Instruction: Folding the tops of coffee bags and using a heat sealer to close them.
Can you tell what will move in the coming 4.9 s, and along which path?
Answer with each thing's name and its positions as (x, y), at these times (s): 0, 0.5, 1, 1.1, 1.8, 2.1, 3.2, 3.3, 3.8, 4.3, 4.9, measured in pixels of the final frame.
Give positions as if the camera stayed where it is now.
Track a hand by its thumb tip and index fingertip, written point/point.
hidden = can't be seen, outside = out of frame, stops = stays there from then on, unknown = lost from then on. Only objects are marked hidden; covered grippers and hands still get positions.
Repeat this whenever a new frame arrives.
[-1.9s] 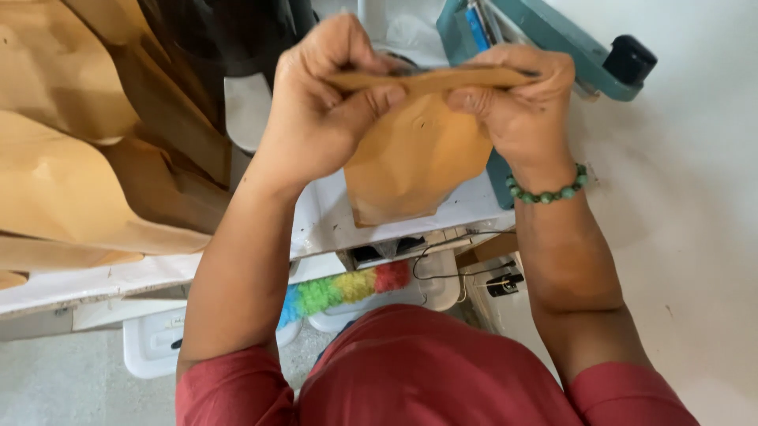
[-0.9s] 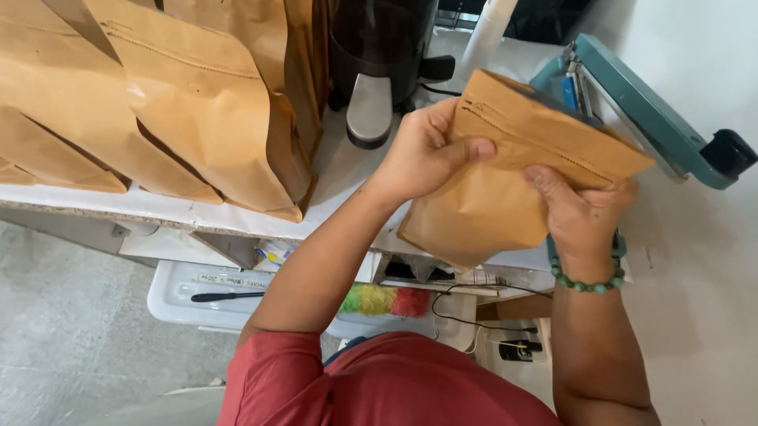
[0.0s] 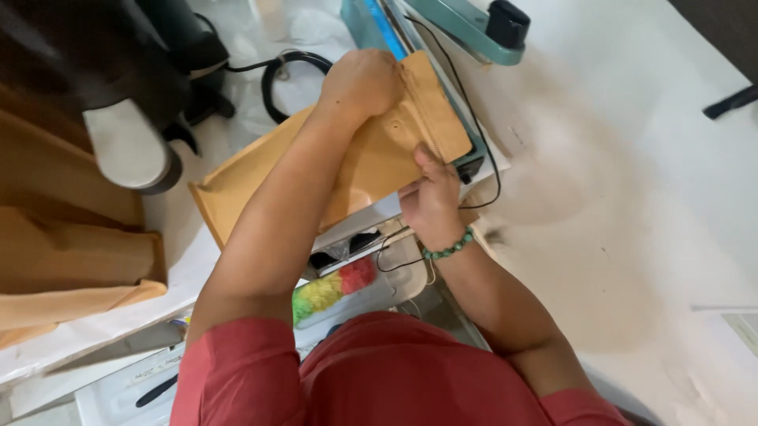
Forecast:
brown kraft coffee bag: (338, 156) (337, 141) (333, 144) (323, 141) stops
teal heat sealer lever arm: (456, 18) (456, 18) (456, 18) (456, 18) (456, 18) (456, 18) (434, 44) (435, 45) (431, 47) (424, 44) (428, 55)
left hand: (388, 69)/(385, 81) (376, 70)/(378, 78) (391, 90)/(399, 81) (383, 94)/(388, 82) (381, 92)/(382, 85) (382, 85)/(387, 80) (379, 66)/(386, 71) (380, 65)/(387, 72) stops
right hand: (416, 151)/(419, 144) (419, 125)/(415, 132) (420, 132)/(425, 141) (410, 132)/(411, 134) (417, 131)/(410, 133) (405, 161)/(399, 160) (457, 75)/(480, 94) (456, 75)/(479, 95) (457, 76)/(478, 95) (455, 84)/(476, 102) (452, 93)/(470, 109)

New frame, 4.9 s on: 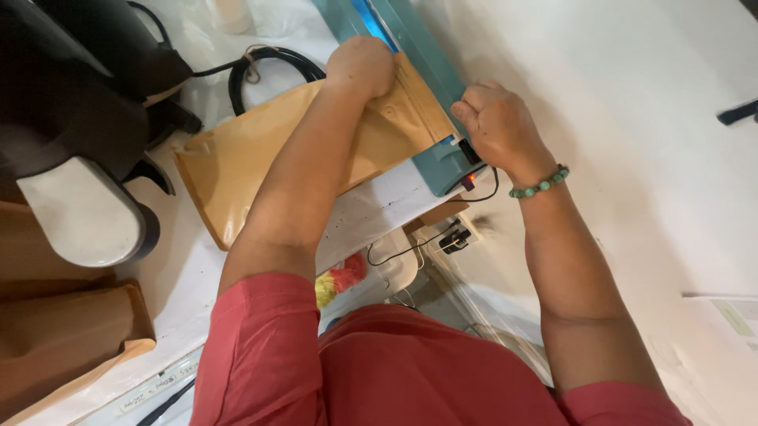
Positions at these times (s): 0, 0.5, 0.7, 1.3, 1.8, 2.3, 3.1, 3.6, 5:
brown kraft coffee bag: (310, 148) (311, 150) (311, 148) (312, 148) (312, 145) (310, 137) (281, 166) (222, 243) (368, 166)
teal heat sealer lever arm: (429, 59) (427, 59) (428, 57) (429, 57) (426, 54) (463, 19) stops
left hand: (373, 66)/(377, 77) (373, 68)/(379, 78) (373, 67)/(377, 81) (375, 66)/(380, 77) (372, 69)/(377, 82) (368, 57)/(368, 54) outside/(212, 21) (84, 147)/(91, 120) (369, 57)/(361, 72)
right hand: (457, 103)/(478, 122) (456, 101)/(479, 123) (460, 102)/(482, 123) (458, 102)/(480, 123) (458, 99)/(480, 121) (509, 103)/(554, 60) (350, 54)/(343, 1) unknown

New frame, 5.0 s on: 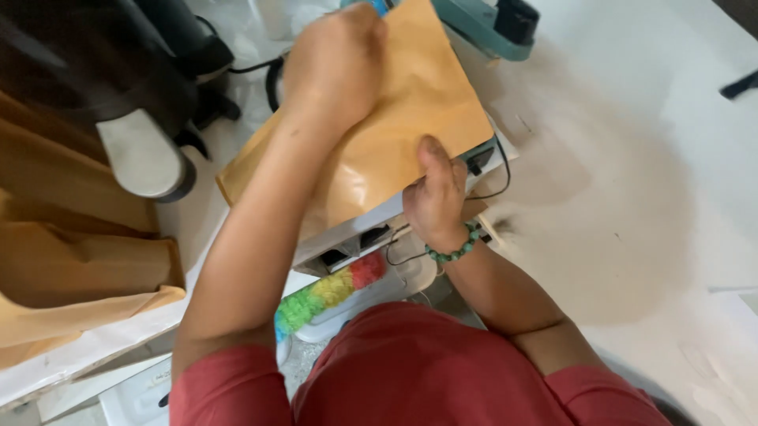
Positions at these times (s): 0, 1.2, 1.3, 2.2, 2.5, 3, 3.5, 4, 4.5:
brown kraft coffee bag: (373, 130) (354, 130) (353, 131) (346, 129) (345, 132) (340, 132) (340, 136) stops
teal heat sealer lever arm: (468, 19) (468, 19) (468, 19) (449, 31) (444, 35) (444, 41) (441, 49) stops
left hand: (371, 28)/(366, 45) (396, 63)/(400, 70) (399, 63)/(403, 69) (397, 63)/(403, 69) (395, 64)/(401, 68) (391, 66)/(398, 72) (390, 68)/(397, 74) stops
right hand: (432, 171)/(421, 158) (428, 127)/(427, 141) (427, 133)/(424, 143) (477, 51)/(500, 70) (471, 69)/(496, 86) (470, 78)/(496, 95) (465, 91)/(487, 106) stops

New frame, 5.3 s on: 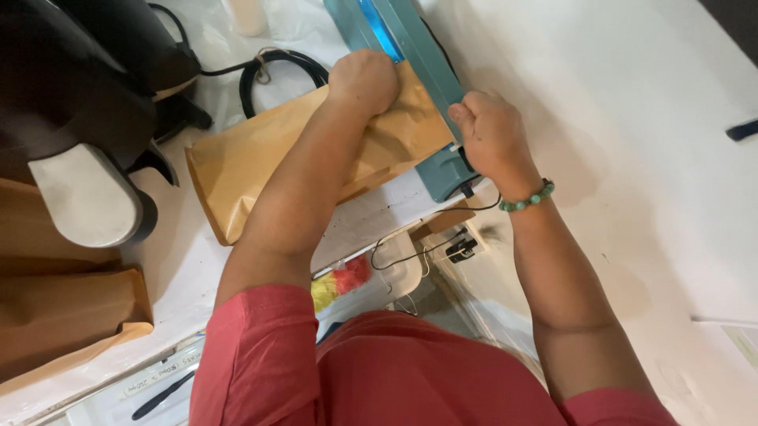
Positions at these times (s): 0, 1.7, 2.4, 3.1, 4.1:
brown kraft coffee bag: (317, 147) (243, 230) (269, 206) (249, 241) outside
teal heat sealer lever arm: (426, 62) hidden (339, 69) hidden hidden
left hand: (376, 77)/(381, 85) (155, 131)/(169, 140) (132, 136)/(146, 141) (113, 245)/(144, 210) outside
right hand: (457, 107)/(475, 126) (228, 85)/(266, 102) (311, 60)/(293, 69) (237, 159)/(259, 162) outside

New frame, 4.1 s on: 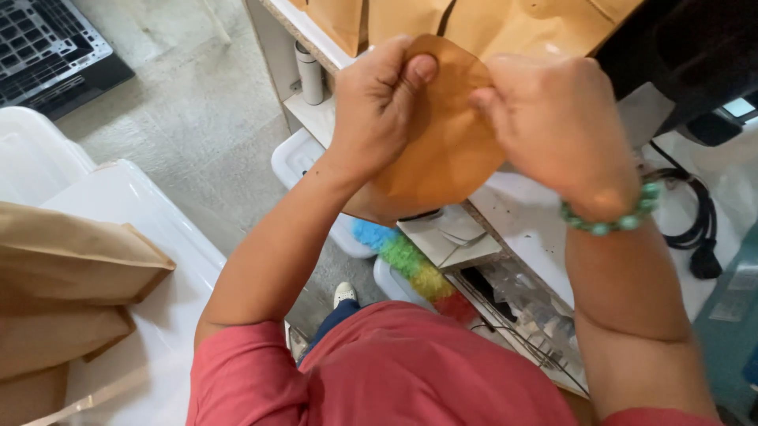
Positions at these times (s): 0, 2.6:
brown kraft coffee bag: (441, 133) outside
left hand: (428, 56)/(413, 83) (204, 218)/(167, 205)
right hand: (475, 96)/(512, 101) outside

